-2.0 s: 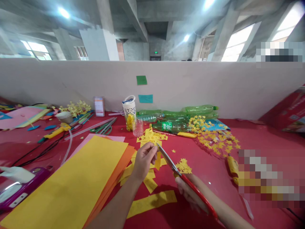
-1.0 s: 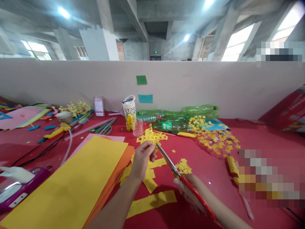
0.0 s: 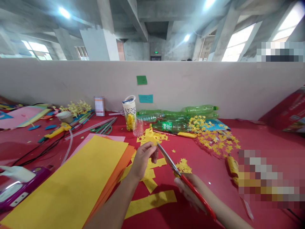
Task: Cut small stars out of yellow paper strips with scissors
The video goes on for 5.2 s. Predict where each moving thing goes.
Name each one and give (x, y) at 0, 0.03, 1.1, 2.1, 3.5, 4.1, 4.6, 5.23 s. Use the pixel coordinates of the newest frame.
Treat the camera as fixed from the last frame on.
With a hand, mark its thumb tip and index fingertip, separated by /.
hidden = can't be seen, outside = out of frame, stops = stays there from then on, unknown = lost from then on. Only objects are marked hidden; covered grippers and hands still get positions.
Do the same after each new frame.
yellow paper strip with star cutouts: (148, 165) (148, 165) (146, 166) (147, 163) (159, 147) (160, 148) (160, 156) (160, 161)
right hand: (173, 177)/(184, 189) (172, 177)/(184, 190) (173, 177)/(185, 189) (173, 180)/(184, 193) (174, 179)/(182, 194) (174, 180)/(181, 195) (173, 176)/(179, 195) (172, 175)/(180, 192)

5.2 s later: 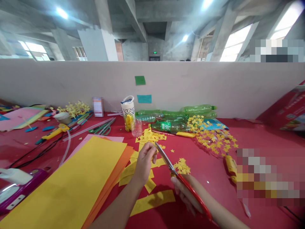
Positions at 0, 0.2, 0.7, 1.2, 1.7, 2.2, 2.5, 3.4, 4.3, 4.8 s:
red-handled scissors: (177, 175) (183, 169) (186, 164) (185, 164) (197, 154) (189, 159) (189, 159) (198, 154) (191, 160) (186, 165)
yellow paper strip with star cutouts: (158, 161) (159, 163) (159, 163) (165, 174) (160, 172) (160, 158) (161, 171) (166, 158) (161, 169) (163, 183)
small yellow paper star: (155, 147) (160, 149) (166, 168) stops
left hand: (156, 148)/(156, 154) (162, 151)/(162, 157) (167, 155)/(170, 157) (173, 161)/(177, 163) (170, 162)/(169, 161) (161, 155)/(164, 157) (164, 162)/(169, 175) (168, 158)/(171, 170) (177, 180)/(183, 170) (176, 170)/(180, 171)
right hand: (170, 175)/(178, 192) (176, 168)/(182, 183) (177, 168)/(185, 179) (178, 173)/(182, 179) (188, 157)/(190, 169) (180, 165)/(186, 173) (179, 164)/(187, 175) (188, 161)/(196, 174) (182, 168)/(189, 181) (181, 176)/(185, 182)

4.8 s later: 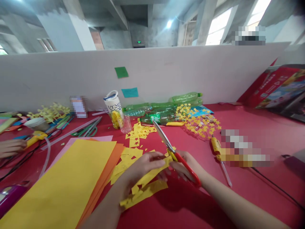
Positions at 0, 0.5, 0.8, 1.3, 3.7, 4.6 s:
red-handled scissors: (174, 153) (171, 155) (170, 158) (168, 162) stops
yellow paper strip with star cutouts: (152, 174) (143, 157) (139, 153) (144, 160) (143, 158) (159, 159)
left hand: (164, 159)/(169, 159) (149, 142)/(152, 146) (144, 140)/(146, 144) (147, 142)/(150, 147) (147, 141)/(150, 147) (148, 143)/(148, 151)
right hand: (170, 165)/(174, 169) (166, 165)/(175, 168) (164, 167)/(177, 171) (163, 167)/(174, 175) (163, 164)/(173, 173) (163, 168)/(172, 176)

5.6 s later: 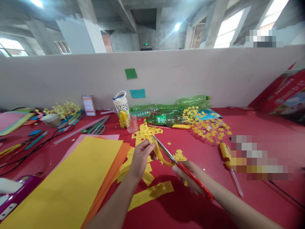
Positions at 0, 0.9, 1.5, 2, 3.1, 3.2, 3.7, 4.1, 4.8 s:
yellow paper strip with star cutouts: (161, 157) (157, 154) (145, 160) (144, 161) (143, 162) (143, 162) (143, 161) (151, 144) (131, 141)
left hand: (155, 144)/(153, 153) (153, 142)/(154, 144) (151, 140)/(151, 144) (150, 141)/(150, 145) (150, 140)/(150, 146) (150, 140)/(150, 145) (149, 140)/(149, 145) (148, 141)/(148, 141) (147, 139)/(151, 145)
right hand: (171, 167)/(181, 178) (169, 170)/(181, 176) (171, 168)/(181, 177) (170, 171)/(182, 179) (170, 167)/(180, 179) (170, 167)/(179, 179) (170, 169)/(181, 180) (175, 160)/(180, 175) (170, 168)/(179, 180)

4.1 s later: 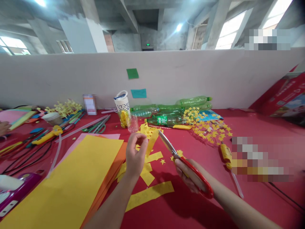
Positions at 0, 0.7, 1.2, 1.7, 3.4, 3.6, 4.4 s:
red-handled scissors: (180, 158) (176, 165) (176, 166) (176, 166) (174, 170) (172, 169) (175, 168)
yellow paper strip with star cutouts: (151, 144) (132, 140) (132, 140) (132, 140) hidden (142, 163) (140, 160)
left hand: (149, 141)/(149, 141) (147, 139)/(151, 145) (148, 140)/(151, 148) (149, 140)/(151, 148) unknown
right hand: (176, 160)/(181, 175) (171, 168)/(180, 180) (172, 170)/(179, 181) (171, 169)/(181, 181) (170, 173)/(175, 188) (169, 174)/(173, 188) (168, 170)/(176, 185)

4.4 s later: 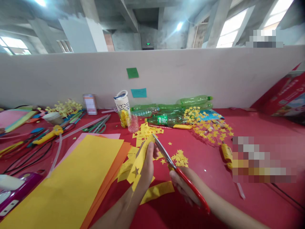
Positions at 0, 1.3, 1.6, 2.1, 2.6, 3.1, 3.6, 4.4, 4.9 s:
yellow paper strip with star cutouts: (140, 160) (140, 128) (140, 128) (141, 128) (143, 129) (145, 132) (141, 130) (137, 137) (137, 136)
left hand: (151, 143)/(158, 151) (146, 138)/(147, 144) (147, 139)/(149, 144) (148, 141)/(148, 146) (148, 142)/(148, 146) (148, 142)/(148, 147) (147, 141)/(147, 148) (150, 144)/(151, 152) (149, 144)/(151, 151)
right hand: (168, 170)/(177, 185) (171, 174)/(183, 182) stops

